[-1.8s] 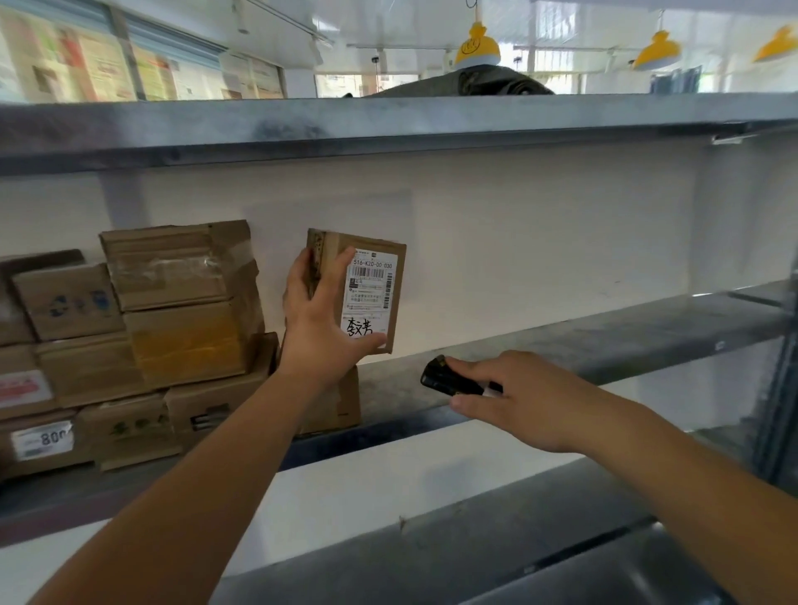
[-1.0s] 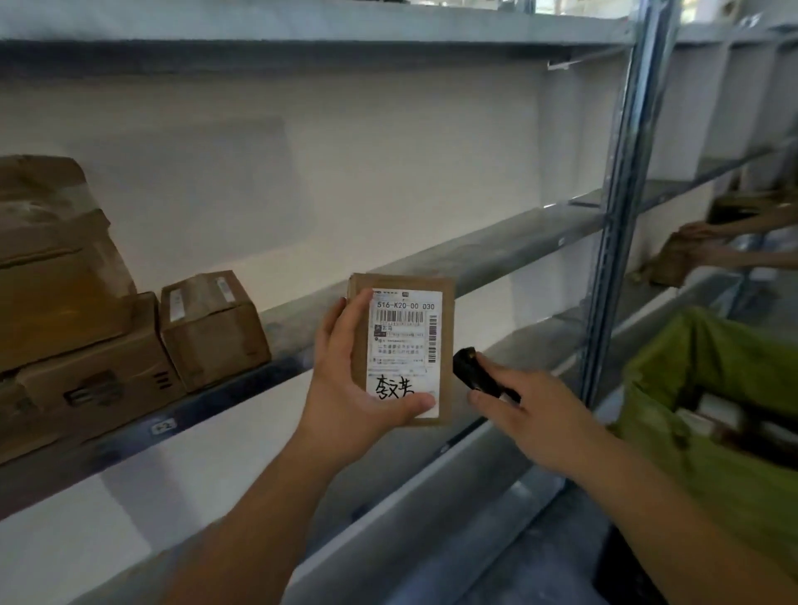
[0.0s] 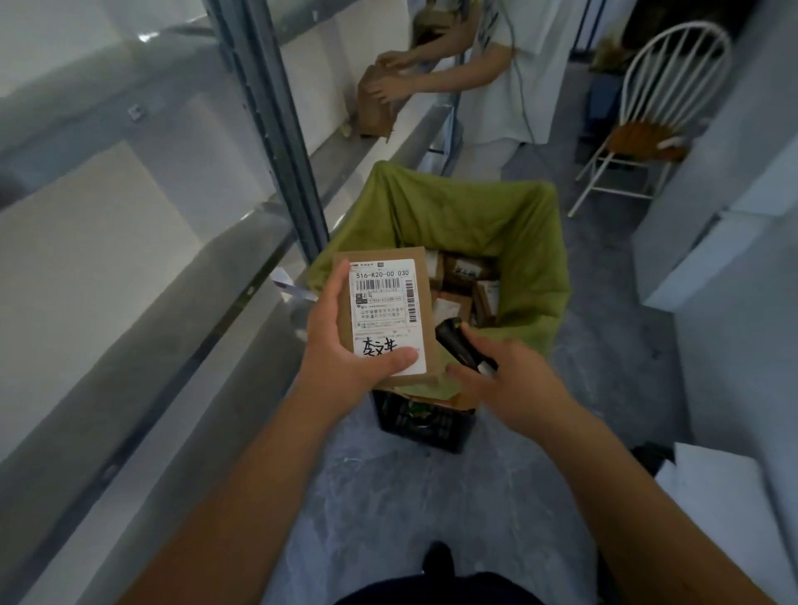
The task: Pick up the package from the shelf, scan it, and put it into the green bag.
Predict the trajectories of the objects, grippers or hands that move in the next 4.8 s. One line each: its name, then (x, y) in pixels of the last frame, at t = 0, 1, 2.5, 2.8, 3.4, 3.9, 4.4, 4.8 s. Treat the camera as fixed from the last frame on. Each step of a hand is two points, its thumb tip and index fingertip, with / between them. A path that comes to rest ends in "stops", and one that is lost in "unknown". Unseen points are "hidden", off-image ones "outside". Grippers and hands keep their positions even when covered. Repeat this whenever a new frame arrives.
black handheld barcode scanner: (461, 347) (492, 270) (505, 276) (507, 278) (499, 273) (508, 271) (448, 275) (292, 344)
small box with handwritten Chinese name on label: (385, 317) (442, 268) (462, 295) (458, 296) (459, 282) stops
left hand: (416, 357)/(348, 263) (449, 272)/(434, 233) (461, 295)/(451, 269) (456, 304)/(460, 270) (456, 289)/(452, 258) (464, 285)/(443, 253) (424, 306)/(380, 279) (262, 428)/(170, 398)
right hand: (448, 363)/(463, 319) (482, 271)/(504, 263) (498, 275)/(515, 270) (498, 278)/(515, 272) (490, 274)/(512, 262) (502, 275)/(515, 258) (451, 285)/(443, 257) (299, 369)/(271, 320)

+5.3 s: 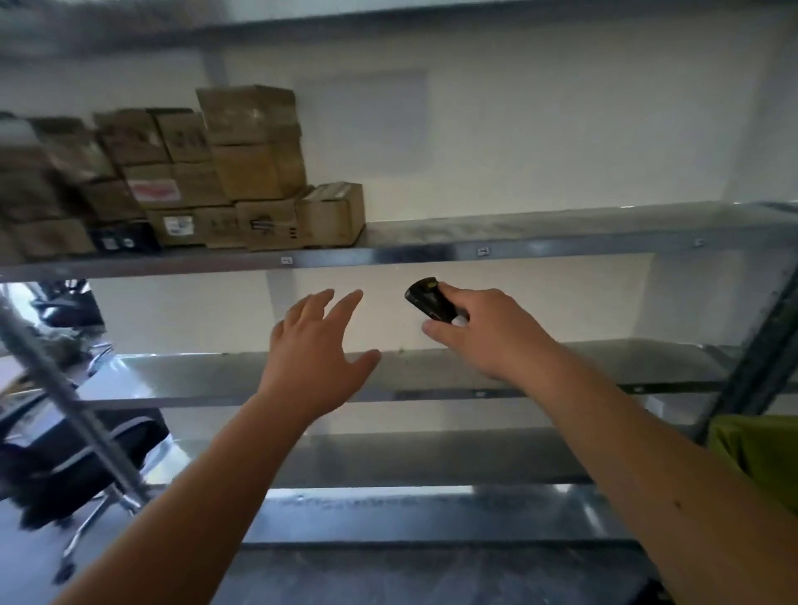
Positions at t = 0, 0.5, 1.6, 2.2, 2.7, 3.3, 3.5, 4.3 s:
black handheld barcode scanner: (433, 302) (372, 231) (401, 204) (410, 206) (432, 213) (434, 260) (438, 265) (502, 289)
box with tape over its label: (333, 213) (333, 213) (364, 223) (364, 205) (381, 188) (391, 193) (390, 194) (448, 244)
left hand: (380, 348)/(354, 285) (333, 259)/(312, 213) (358, 187)/(342, 179) (373, 199)/(333, 164) (390, 231)/(358, 158) (395, 241)/(371, 167) (396, 243)/(372, 171) (439, 292)/(412, 216)
right hand: (425, 317)/(432, 280) (365, 242)/(372, 229) (393, 208)/(397, 201) (399, 208)/(406, 201) (421, 215)/(432, 200) (425, 264)/(440, 242) (429, 271)/(444, 247) (487, 294)/(516, 270)

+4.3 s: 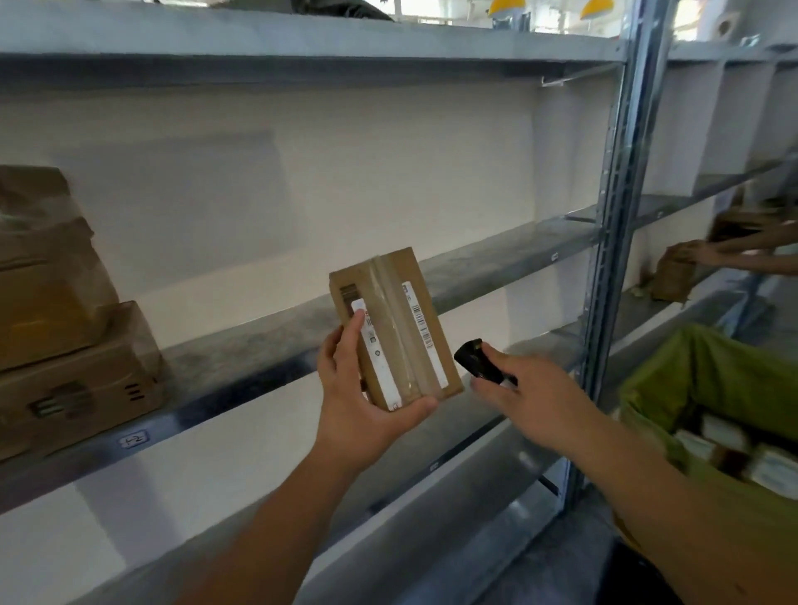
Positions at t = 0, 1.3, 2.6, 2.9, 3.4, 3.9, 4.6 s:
black handheld barcode scanner: (481, 363) outside outside outside outside outside outside
box with tape over its label: (395, 331) (780, 388) (758, 471) (766, 473) (780, 483) (785, 491) outside
left hand: (435, 401)/(354, 313) (792, 421)/(734, 367) (753, 468)/(764, 463) (749, 484)/(782, 467) (754, 499)/(796, 475) (764, 506)/outside (775, 516)/outside
right hand: (474, 375)/(481, 335) outside outside outside outside outside outside

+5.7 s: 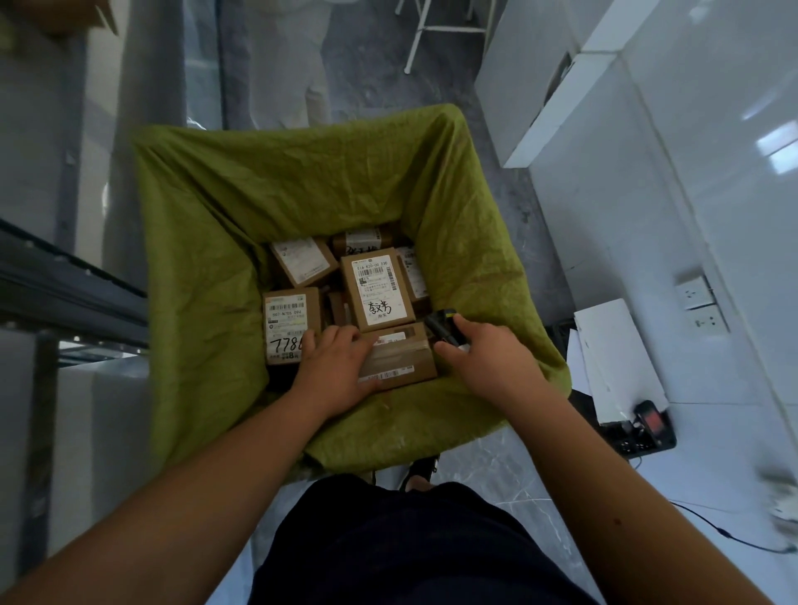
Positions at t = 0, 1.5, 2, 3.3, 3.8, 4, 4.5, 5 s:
black handheld barcode scanner: (446, 329) outside hidden hidden hidden hidden hidden hidden
box with tape over its label: (390, 357) (412, 455) stops
left hand: (383, 377)/(375, 330) outside unknown
right hand: (438, 338)/(459, 307) outside unknown

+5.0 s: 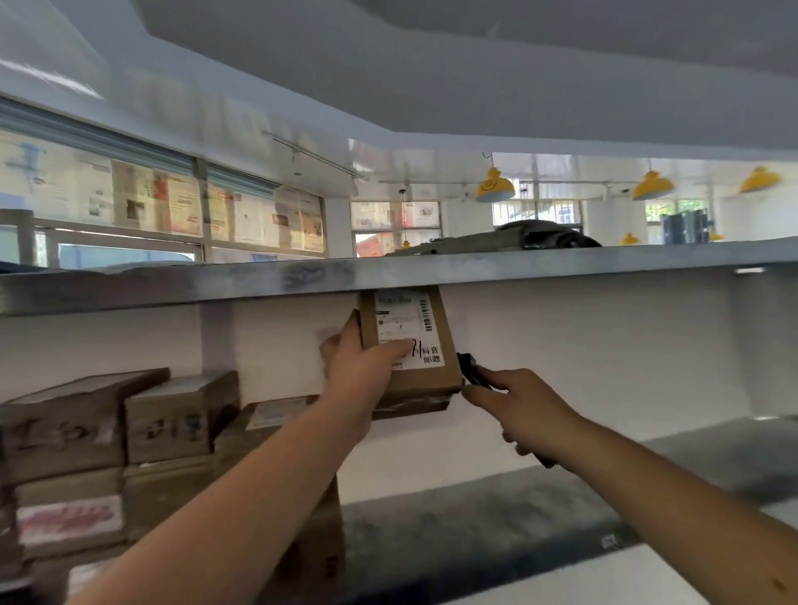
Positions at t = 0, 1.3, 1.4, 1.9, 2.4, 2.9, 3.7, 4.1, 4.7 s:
black handheld barcode scanner: (475, 373) (600, 526) (607, 530) (622, 527) (619, 584) outside hidden hidden outside
box marked 100291: (407, 348) (488, 434) (484, 433) (488, 440) (496, 518) outside outside outside outside
left hand: (410, 336)/(381, 315) (520, 478)/(472, 389) (516, 475)/(469, 389) (513, 481)/(468, 398) (529, 579)/(465, 455) outside outside outside outside
right hand: (466, 382)/(464, 353) (601, 530)/(609, 551) (611, 537)/(612, 550) (624, 543)/(611, 519) outside/(608, 556) outside unknown

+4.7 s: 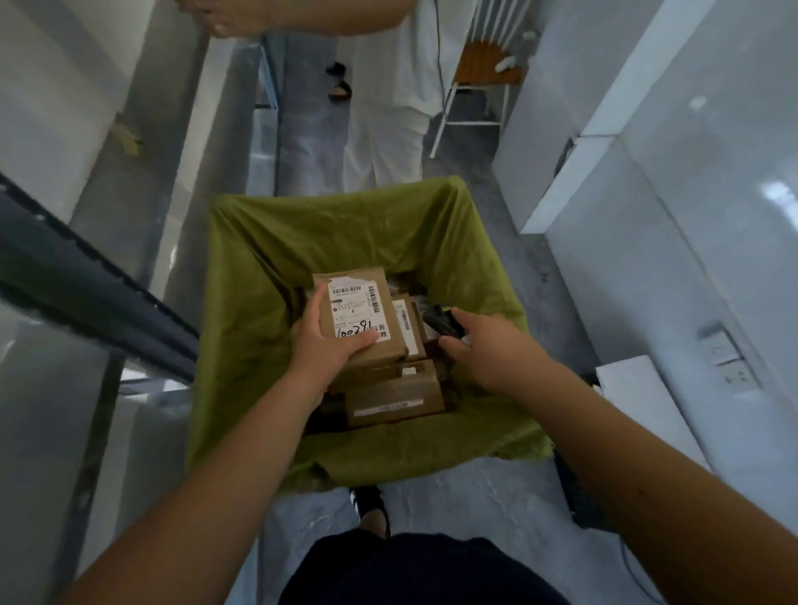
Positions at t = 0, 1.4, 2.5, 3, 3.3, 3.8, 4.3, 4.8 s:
black handheld barcode scanner: (445, 324) (406, 314) outside hidden hidden hidden hidden hidden
box marked 100291: (359, 317) (338, 293) (464, 413) hidden hidden hidden hidden hidden
left hand: (377, 333)/(325, 282) (346, 334)/(328, 299) outside unknown
right hand: (442, 332)/(453, 303) (407, 325)/(414, 314) outside unknown

